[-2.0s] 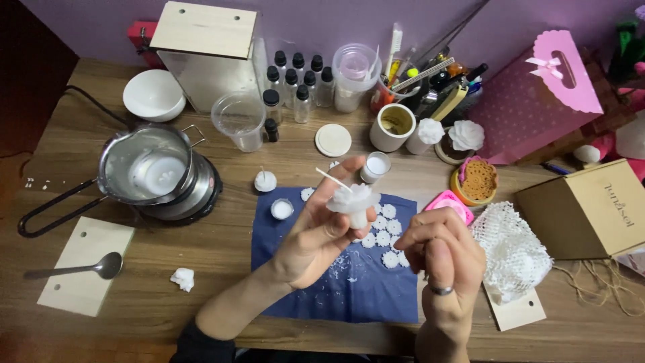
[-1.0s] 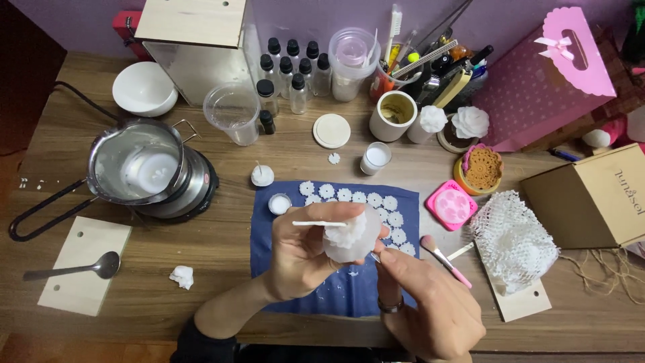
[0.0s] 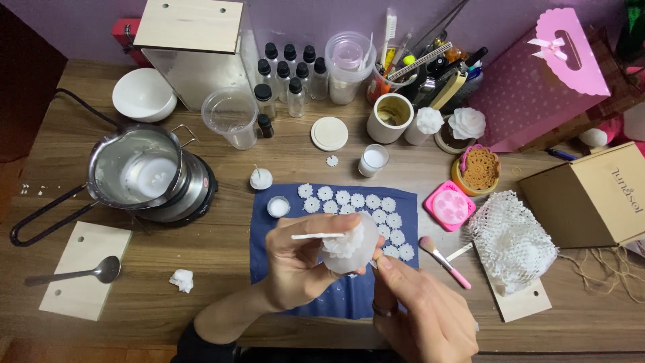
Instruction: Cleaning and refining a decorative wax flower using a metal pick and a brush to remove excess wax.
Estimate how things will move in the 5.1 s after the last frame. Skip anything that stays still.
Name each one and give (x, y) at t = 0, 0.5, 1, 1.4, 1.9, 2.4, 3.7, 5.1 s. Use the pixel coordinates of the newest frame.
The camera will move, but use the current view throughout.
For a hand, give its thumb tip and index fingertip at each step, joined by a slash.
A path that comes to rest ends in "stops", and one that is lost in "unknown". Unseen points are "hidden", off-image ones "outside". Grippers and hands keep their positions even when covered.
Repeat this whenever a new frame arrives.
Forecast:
left hand: (366, 264)/(359, 223) (369, 260)/(358, 216) (371, 265)/(362, 220) (364, 264)/(357, 217) (363, 263)/(355, 222) (352, 254)/(353, 226) (360, 258)/(354, 214) (342, 252)/(351, 229)
right hand: (386, 264)/(380, 259) (391, 256)/(380, 253) (412, 265)/(383, 254) (401, 257)/(382, 253) (399, 258)/(381, 254) (392, 258)/(381, 251) (393, 266)/(379, 250) (412, 266)/(378, 246)

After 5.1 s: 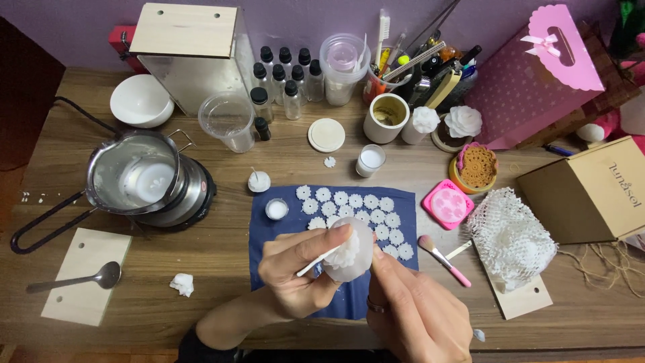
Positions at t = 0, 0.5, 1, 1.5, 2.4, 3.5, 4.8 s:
metal pick tool: (421, 296) (423, 299) (424, 299) (424, 300) (426, 302) (428, 302) (434, 300)
left hand: (338, 253)/(345, 229) (345, 252)/(346, 231) (341, 250)/(346, 230) (345, 251)/(347, 233) (347, 260)/(348, 233) (346, 280)/(350, 238) (350, 245)/(360, 228)
right hand: (405, 266)/(371, 246) (394, 259)/(375, 249) (398, 267)/(375, 250) (402, 266)/(376, 247) (401, 271)/(376, 247) (395, 268)/(378, 251) (387, 266)/(384, 251)

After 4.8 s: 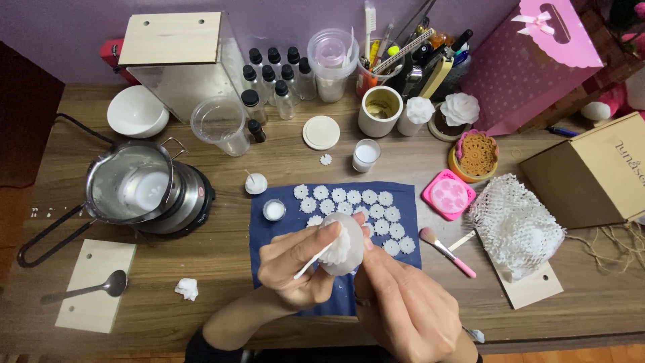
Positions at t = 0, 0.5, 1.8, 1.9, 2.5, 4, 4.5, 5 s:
white wax flower candle with wick: (341, 244) (340, 243) (345, 242) (346, 242) (349, 238) (323, 210) (331, 219) (335, 226)
metal pick tool: (416, 295) (417, 294) (423, 293) (424, 293) (423, 287) (403, 286) (408, 289) (413, 293)
left hand: (336, 244)/(341, 226) (337, 251)/(333, 226) (339, 242)/(344, 227) (340, 243)/(346, 226) (341, 248)/(344, 222) (325, 231)/(325, 173) (331, 241)/(337, 195) (337, 253)/(339, 207)
right hand: (369, 263)/(366, 248) (370, 262)/(365, 243) (376, 253)/(369, 239) (385, 258)/(369, 239) (370, 269)/(371, 250) (366, 266)/(354, 256) (359, 273)/(351, 257) (376, 252)/(371, 247)

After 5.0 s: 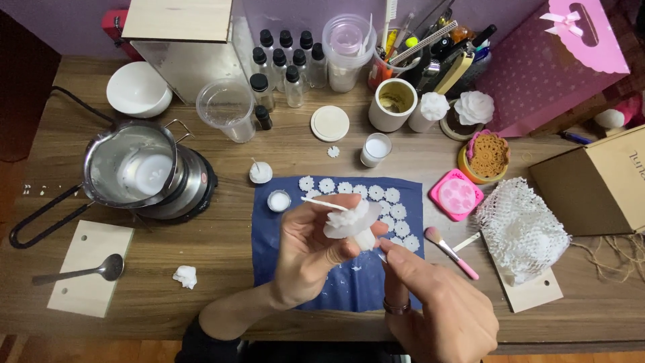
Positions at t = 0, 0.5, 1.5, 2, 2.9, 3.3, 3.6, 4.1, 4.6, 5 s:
white wax flower candle with wick: (354, 222) (357, 230) (364, 233) (370, 234) (377, 223) (364, 213) (363, 206) (353, 210) (358, 201) (359, 212)
metal pick tool: (435, 296) (436, 301) (445, 298) (447, 301) (462, 298) (459, 284) (461, 262) (452, 264) (528, 204) (526, 255)
left hand: (355, 251)/(357, 202) (358, 253)/(363, 210) (381, 260)/(365, 221) (375, 245)/(369, 224) (382, 233)/(376, 212) (375, 233)/(370, 199) (357, 221)/(363, 181) (347, 222)/(367, 191) (348, 212)/(368, 182) (356, 229)/(356, 202)
right hand: (396, 252)/(391, 246) (394, 260)/(389, 257) (410, 248)/(391, 242) (424, 249)/(398, 243) (416, 248)/(408, 229) (426, 247)/(413, 232) (442, 239)/(407, 226) (473, 271)/(448, 261) (448, 199)/(421, 197) (476, 251)/(421, 233)

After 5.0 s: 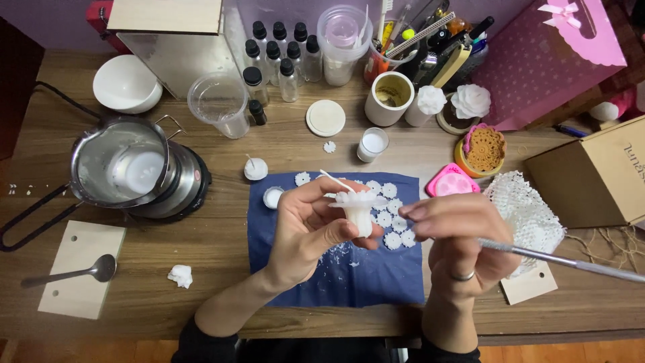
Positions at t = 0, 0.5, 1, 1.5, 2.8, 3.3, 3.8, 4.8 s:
white wax flower candle with wick: (358, 210) (372, 228) (378, 244) (377, 255) (376, 243) (374, 242) stops
metal pick tool: (529, 253) (532, 271) (533, 293) (513, 323) (529, 306) (493, 318) (488, 320) (482, 321)
left hand: (355, 228)/(354, 200) (369, 253)/(379, 234) (378, 268)/(378, 240) (383, 288)/(378, 237) (382, 287)/(382, 225) (381, 282)/(381, 221) (380, 279)/(379, 220) (375, 284)/(382, 223)
right hand: (478, 250)/(421, 231) (458, 269)/(443, 253) (455, 289)/(454, 280) (450, 310)/(443, 299) (444, 287)/(453, 261) (431, 292)/(428, 278) (432, 301)/(423, 287) (438, 307)/(427, 289)

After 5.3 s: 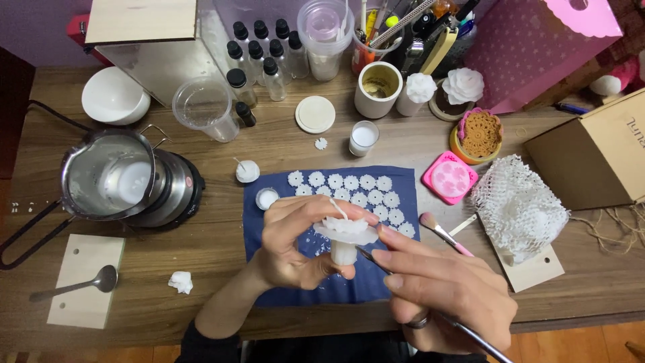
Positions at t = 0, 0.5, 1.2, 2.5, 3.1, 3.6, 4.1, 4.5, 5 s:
metal pick tool: (451, 319) (442, 324) (458, 306) (454, 309) (453, 320) (448, 311) (441, 321) (439, 324) (443, 331)
left hand: (355, 276)/(359, 217) (352, 273)/(355, 214) (349, 274)/(360, 215) (350, 264)/(350, 209) (345, 275)/(351, 218) (349, 272)/(354, 215) (345, 272)/(346, 219) stops
right hand: (399, 305)/(389, 288) (392, 311)/(385, 294) (413, 288)/(399, 272) (397, 293)/(383, 284) (397, 312)/(380, 296) (397, 295)/(383, 281) (386, 294)/(379, 292) (387, 299)/(375, 297) (382, 304)/(369, 301)

